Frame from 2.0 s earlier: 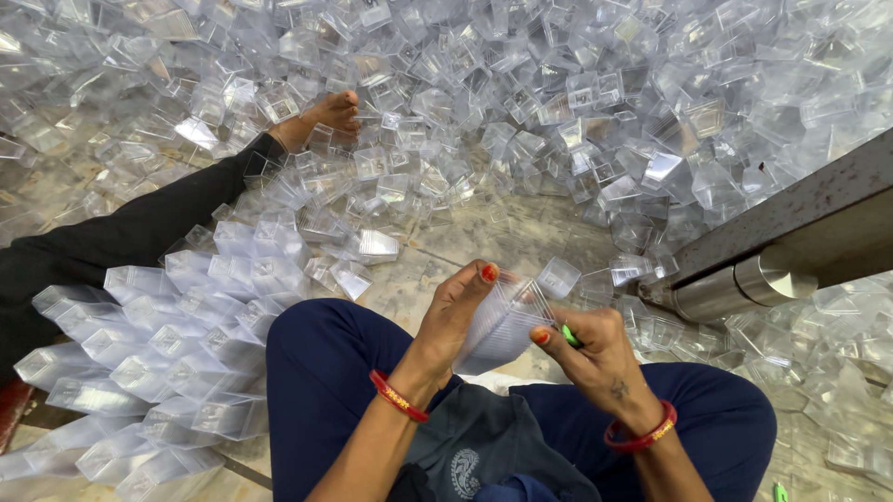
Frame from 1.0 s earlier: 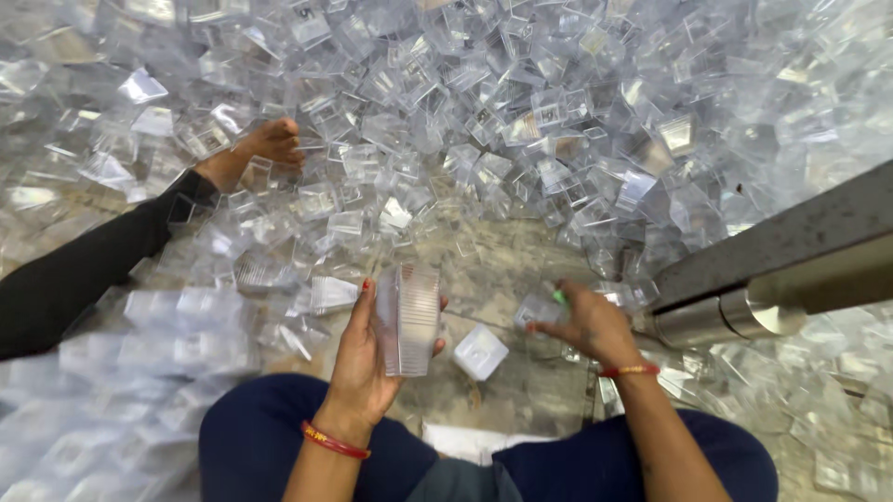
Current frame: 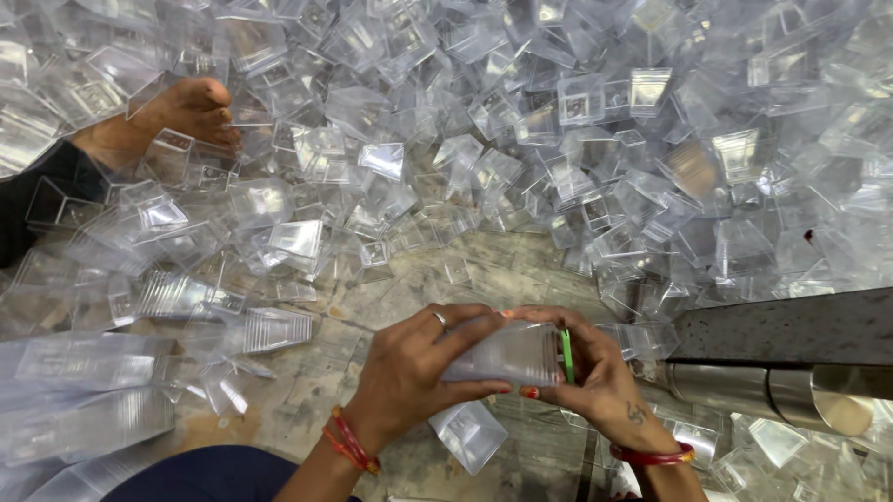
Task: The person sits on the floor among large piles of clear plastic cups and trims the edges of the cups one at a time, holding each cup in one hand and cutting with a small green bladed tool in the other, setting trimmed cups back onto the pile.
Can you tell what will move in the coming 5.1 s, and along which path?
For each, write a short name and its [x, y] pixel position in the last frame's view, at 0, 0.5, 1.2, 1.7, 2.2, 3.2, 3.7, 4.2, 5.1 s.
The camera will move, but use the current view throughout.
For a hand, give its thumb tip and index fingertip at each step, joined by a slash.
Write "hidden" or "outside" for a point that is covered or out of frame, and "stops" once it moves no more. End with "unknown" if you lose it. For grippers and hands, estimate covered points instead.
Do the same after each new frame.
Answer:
tall stack of clear plastic cups: [488, 354] [486, 367] [482, 358] [486, 351] [488, 356] [426, 330] [432, 335] [406, 310] [450, 341]
green cutter knife: [567, 354] [570, 361] [579, 355] [582, 354] [580, 355] [527, 422] [509, 423] [524, 300] [598, 238]
left hand: [504, 388]/[500, 316] [492, 381]/[518, 369] [492, 377]/[528, 367] [486, 368]/[523, 355] [501, 376]/[542, 369] [397, 276]/[427, 264] [404, 275]/[446, 271] [366, 278]/[399, 274] [441, 281]/[469, 275]
right hand: [531, 393]/[524, 322] [534, 415]/[532, 326] [541, 394]/[546, 323] [546, 386]/[544, 317] [545, 378]/[545, 320] [505, 475]/[489, 396] [505, 435]/[505, 412] [500, 310]/[509, 291] [563, 236]/[555, 231]

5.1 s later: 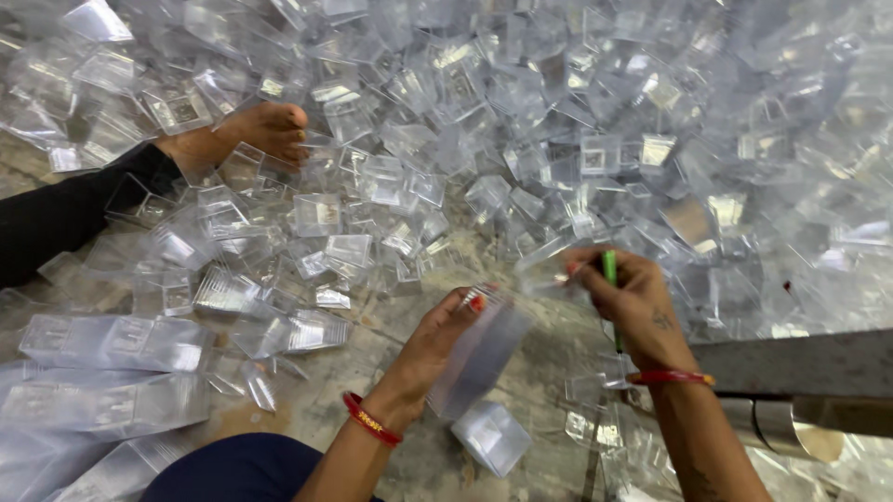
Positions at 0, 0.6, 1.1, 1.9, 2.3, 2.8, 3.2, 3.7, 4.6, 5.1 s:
tall stack of clear plastic cups: [477, 356] [498, 392] [461, 370] [486, 332] [551, 331] [622, 364] [554, 433] [568, 442] outside outside
green cutter knife: [610, 276] [601, 351] [520, 365] [542, 352] [598, 367] [643, 408] [595, 470] [626, 500] outside [600, 488]
single clear plastic cup: [546, 269] [541, 358] hidden hidden hidden hidden hidden hidden hidden hidden
left hand: [476, 301]/[495, 299] [516, 394]/[528, 321] [429, 309]/[478, 330] [465, 347]/[458, 305] [455, 356]/[457, 293] [375, 371]/[397, 360] [423, 430]/[442, 403] outside/[475, 447] outside/[458, 392] [445, 482]/[481, 404]
right hand: [579, 271]/[571, 267] [554, 359]/[545, 344] [470, 402]/[493, 307] [484, 359]/[528, 275] [535, 371]/[594, 277] [611, 381]/[660, 350] [528, 473]/[619, 376] [554, 501]/[655, 404] outside/[599, 475] outside/[590, 453]

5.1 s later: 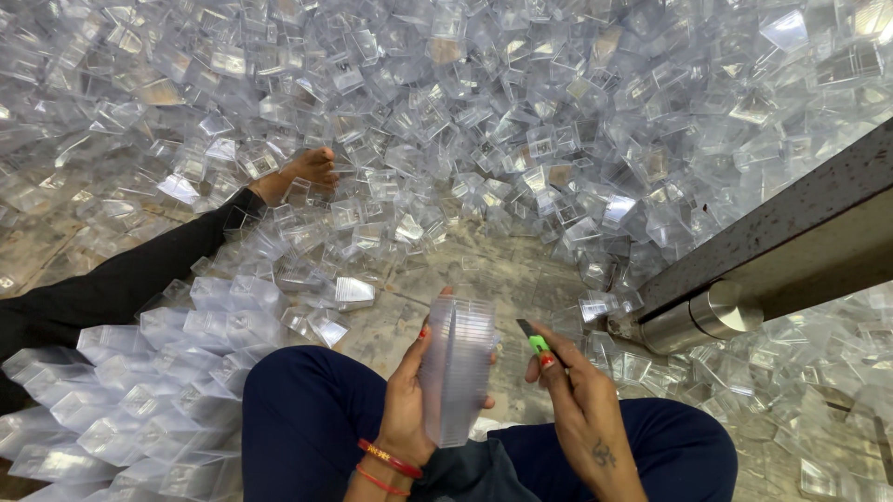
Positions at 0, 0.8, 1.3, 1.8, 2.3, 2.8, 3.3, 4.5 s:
tall stack of clear plastic cups: [458, 370] [466, 369] [472, 357] [471, 354] [472, 359] [462, 374] [468, 401] [470, 393]
green cutter knife: [539, 344] [539, 364] [536, 366] [535, 379] [537, 365] [565, 355] [539, 365] [544, 357]
left hand: [422, 329]/[452, 298] [456, 360]/[461, 308] [475, 367]/[476, 304] [478, 362]/[473, 298] [483, 372]/[478, 304] [463, 347]/[480, 306] [478, 363]/[511, 344] [476, 355]/[509, 335]
right hand: [545, 359]/[533, 326] [491, 373]/[537, 390] [500, 369]/[534, 393] [505, 368]/[513, 395] [504, 373]/[519, 368] [530, 378]/[566, 383] [507, 422]/[522, 358] [510, 404]/[539, 360]

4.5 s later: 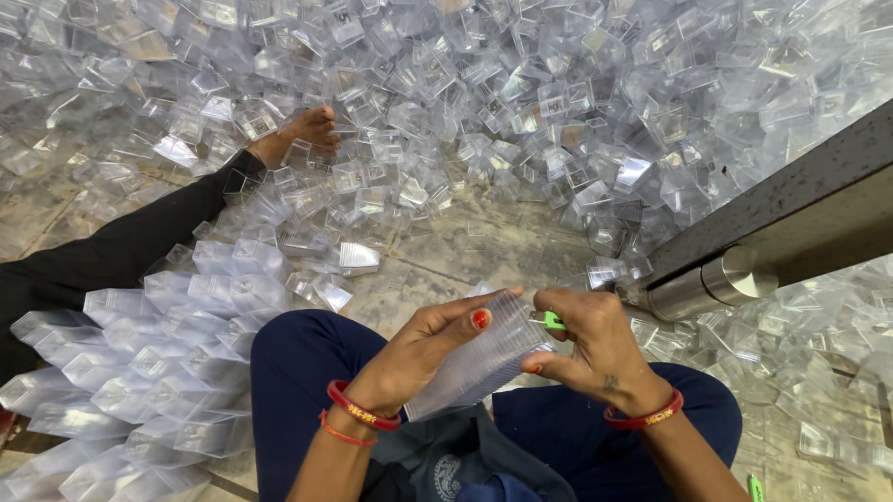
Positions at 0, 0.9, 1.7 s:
left hand: [484, 318]/[517, 298] [472, 314]/[513, 299] [472, 304]/[506, 284]
right hand: [518, 367]/[547, 324] [548, 362]/[539, 310] [536, 336]/[558, 347]

